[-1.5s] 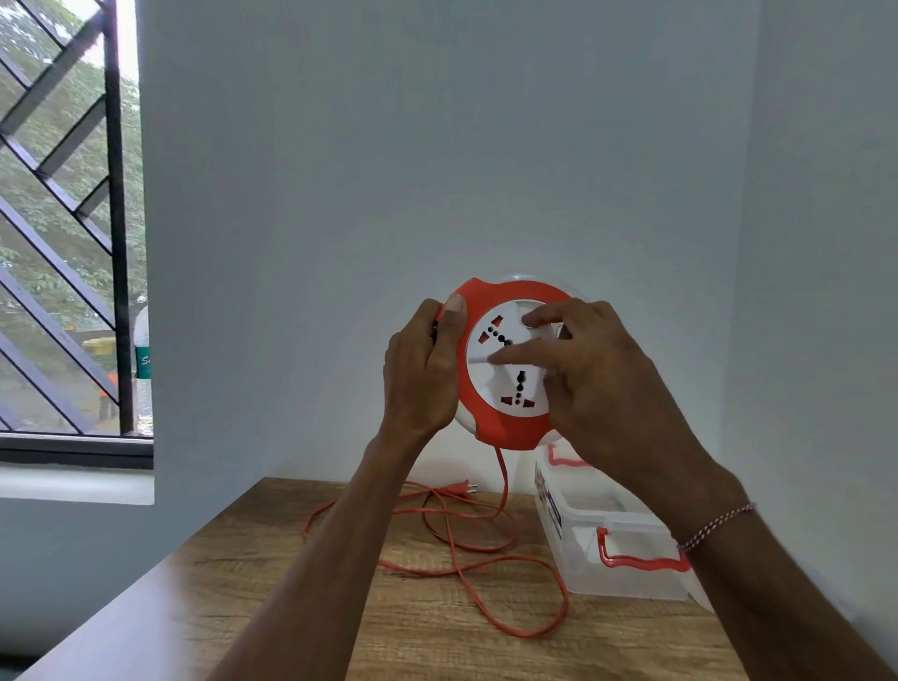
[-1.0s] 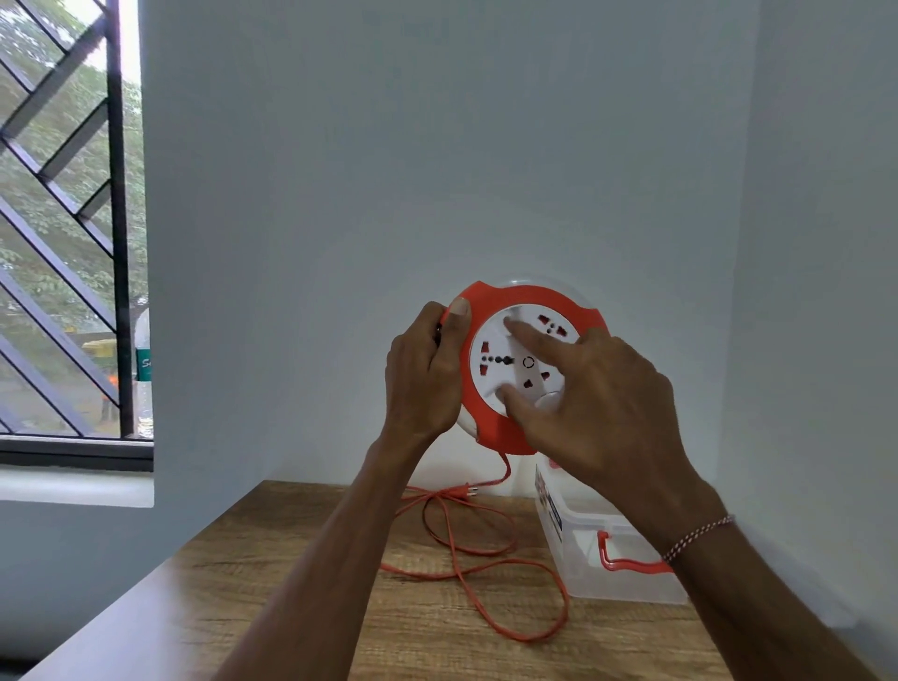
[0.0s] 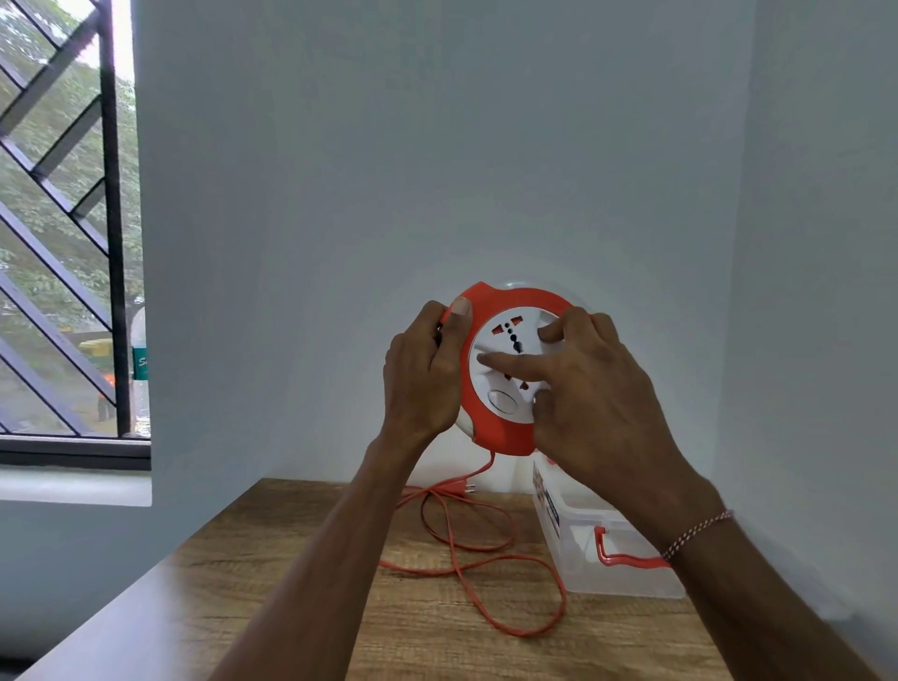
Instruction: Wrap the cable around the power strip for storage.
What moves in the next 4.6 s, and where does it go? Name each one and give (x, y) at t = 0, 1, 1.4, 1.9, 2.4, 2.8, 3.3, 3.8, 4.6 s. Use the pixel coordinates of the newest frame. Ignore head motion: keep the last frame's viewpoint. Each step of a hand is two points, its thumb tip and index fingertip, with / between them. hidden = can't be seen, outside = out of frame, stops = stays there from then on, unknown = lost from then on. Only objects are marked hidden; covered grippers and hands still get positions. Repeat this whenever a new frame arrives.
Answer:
right hand: (512, 415)/(495, 350) (515, 426)/(493, 375) (512, 428)/(494, 358) (499, 364)/(537, 322) (511, 425)/(486, 357) (496, 381)/(524, 314) (530, 386)/(521, 354) (507, 405)/(508, 336) (515, 422)/(491, 367)

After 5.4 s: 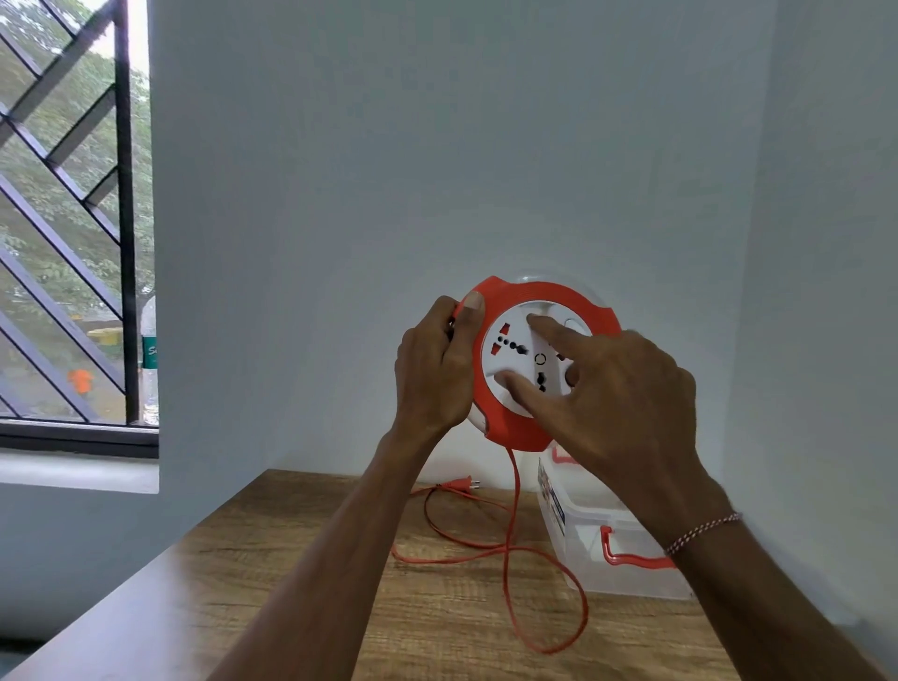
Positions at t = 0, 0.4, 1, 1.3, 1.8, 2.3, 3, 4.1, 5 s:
orange and white round power strip with cable: (536, 362) (534, 357) (535, 358) (533, 360) (536, 363) (541, 366) (538, 363) (534, 363) (497, 334)
left hand: (472, 298)/(478, 316) (465, 295)/(475, 312) (468, 295)/(475, 314) (468, 298)/(475, 314) (472, 300)/(478, 316) (475, 301)/(483, 322) (470, 300)/(479, 318) (469, 301)/(478, 317) (419, 282)/(431, 307)
right hand: (501, 370)/(541, 313) (535, 406)/(517, 366) (508, 381)/(535, 313) (505, 375)/(535, 318) (528, 431)/(508, 378) (502, 372)/(546, 316) (537, 442)/(510, 375) (514, 391)/(530, 322) (499, 442)/(489, 418)

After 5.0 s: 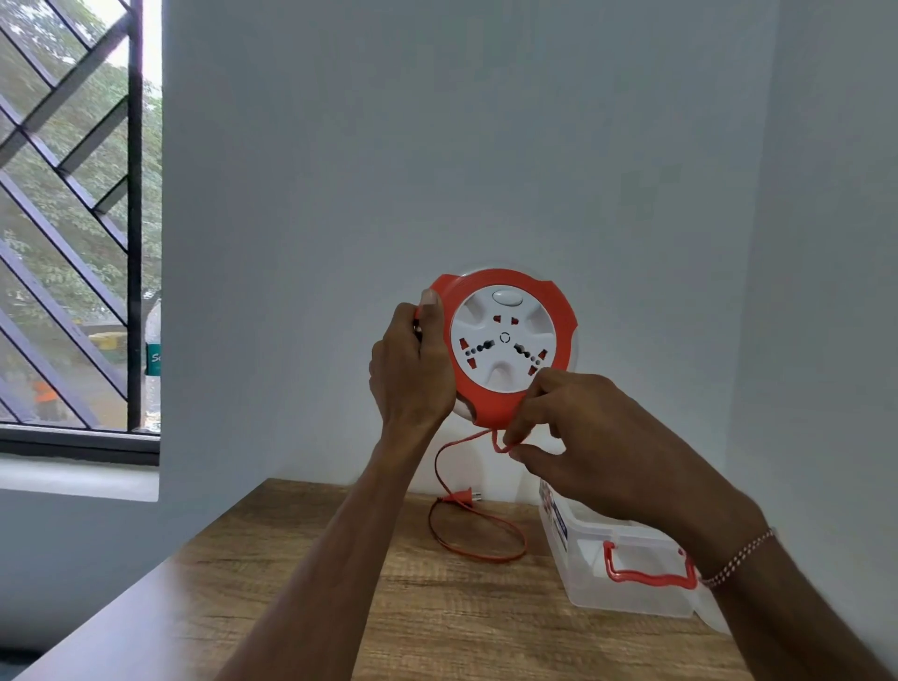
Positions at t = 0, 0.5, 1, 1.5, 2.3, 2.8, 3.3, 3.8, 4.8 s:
orange and white round power strip with cable: (502, 345) (493, 334) (493, 329) (477, 325) (492, 345) (524, 381) (531, 387) (532, 381) (539, 379)
left hand: (426, 293)/(437, 318) (412, 289)/(431, 311) (411, 282)/(436, 312) (394, 282)/(418, 306) (418, 288)/(433, 320) (465, 305)/(476, 335) (480, 310)/(482, 337) stops
right hand: (504, 454)/(494, 429) (486, 476)/(482, 483) (499, 436)/(503, 424) (483, 475)/(504, 463) (489, 423)/(490, 421) (534, 445)/(508, 405) (528, 449)/(499, 385) (519, 393)/(534, 349) (517, 379)/(548, 334)

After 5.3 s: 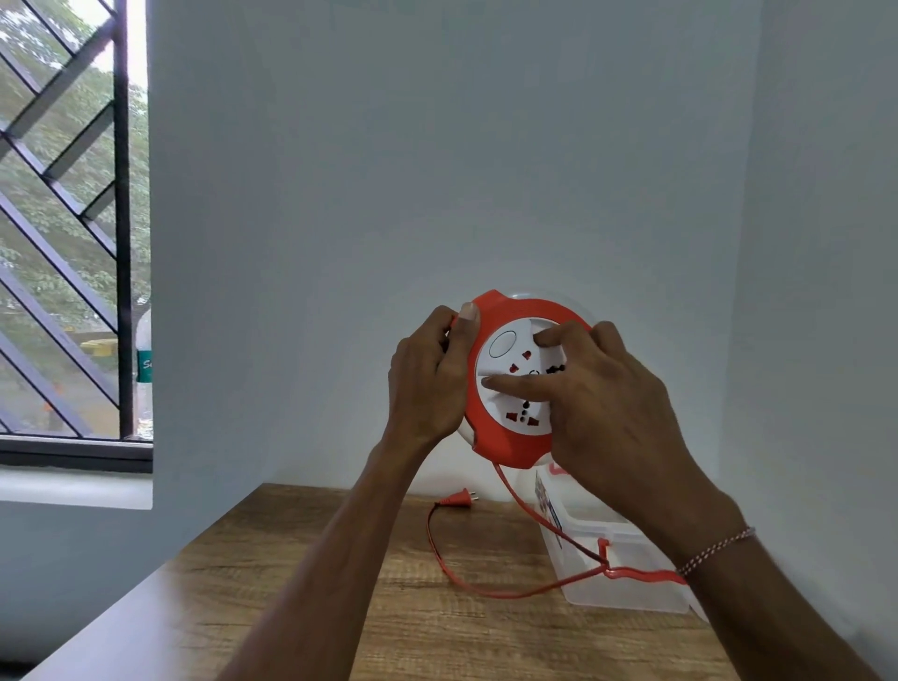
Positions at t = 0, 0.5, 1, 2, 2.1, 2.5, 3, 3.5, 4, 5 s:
right hand: (527, 456)/(505, 381) (515, 369)/(548, 332) (518, 442)/(496, 367) (531, 446)/(496, 381) (528, 448)/(502, 376) (497, 389)/(536, 332) (537, 456)/(500, 394) (502, 403)/(522, 325) (532, 454)/(507, 402) (475, 476)/(490, 390)

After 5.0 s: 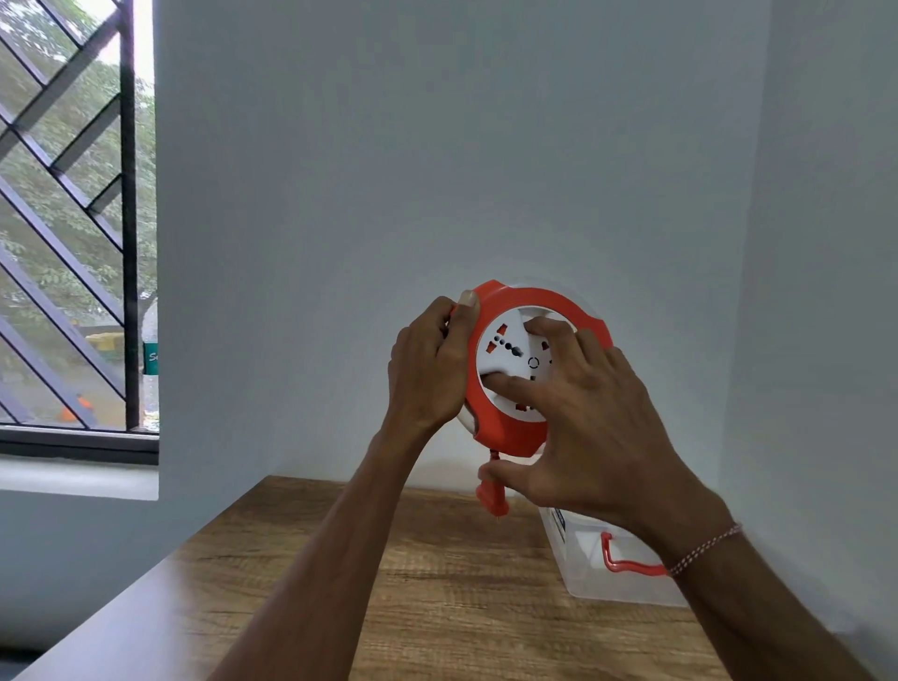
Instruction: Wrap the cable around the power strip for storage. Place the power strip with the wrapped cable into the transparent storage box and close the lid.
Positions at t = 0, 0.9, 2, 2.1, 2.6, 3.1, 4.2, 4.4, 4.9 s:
orange and white round power strip with cable: (530, 366) (532, 375) (530, 388) (531, 387) (595, 408) (738, 395) (656, 421) (634, 419) (549, 414)
transparent storage box with red handles: (616, 538) (616, 538) (616, 538) (616, 538) (616, 538) (626, 536) (512, 565) (495, 557) (525, 587)
left hand: (465, 295)/(476, 322) (474, 299)/(480, 327) (474, 310)/(479, 347) (475, 310)/(482, 350) (519, 335)/(535, 367) (669, 511)/(655, 487) (453, 518)/(427, 519) (414, 514)/(403, 465) (431, 496)/(440, 477)
right hand: (481, 466)/(495, 382) (537, 436)/(498, 378) (548, 365)/(550, 325) (581, 341)/(601, 301) (615, 401)/(622, 385) (764, 388)/(762, 383) (679, 407)/(675, 401) (658, 402)/(659, 401) (569, 382)/(569, 383)

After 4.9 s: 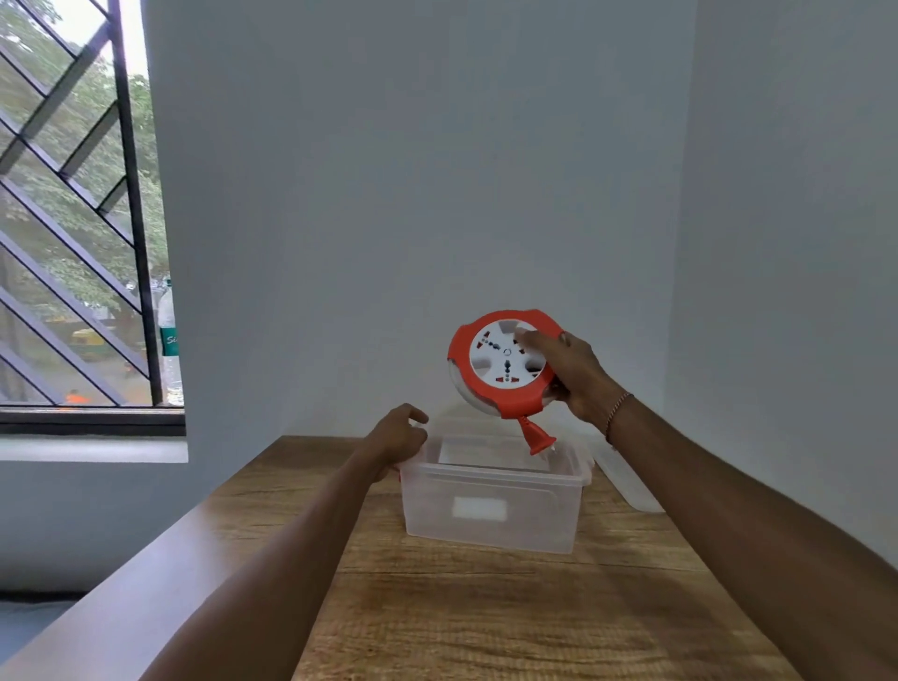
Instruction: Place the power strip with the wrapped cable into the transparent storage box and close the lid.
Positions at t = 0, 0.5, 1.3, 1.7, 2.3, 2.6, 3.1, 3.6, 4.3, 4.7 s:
orange and white round power strip with cable: (505, 361) (482, 446) (479, 470) stops
transparent plastic lid: (640, 480) (640, 480) (640, 480) (640, 480) (681, 472) (641, 414) (555, 349) (496, 429) (489, 438) (491, 441)
left hand: (419, 434)/(426, 420) (419, 427)/(419, 414) (426, 428)/(425, 411) (534, 409)/(526, 397) (597, 415)/(590, 405) (567, 396)/(557, 366) (457, 316)/(446, 334) (423, 404)/(400, 427) (417, 419)/(397, 435) (415, 423)/(404, 450)
right hand: (518, 334)/(522, 337) (481, 432)/(489, 439) (533, 407)/(537, 406) (683, 505)/(653, 471) (699, 500)/(690, 501) (679, 423)/(669, 414) (634, 325)/(640, 303) (573, 414)/(568, 421) (561, 424)/(563, 433) (561, 440)/(551, 452)

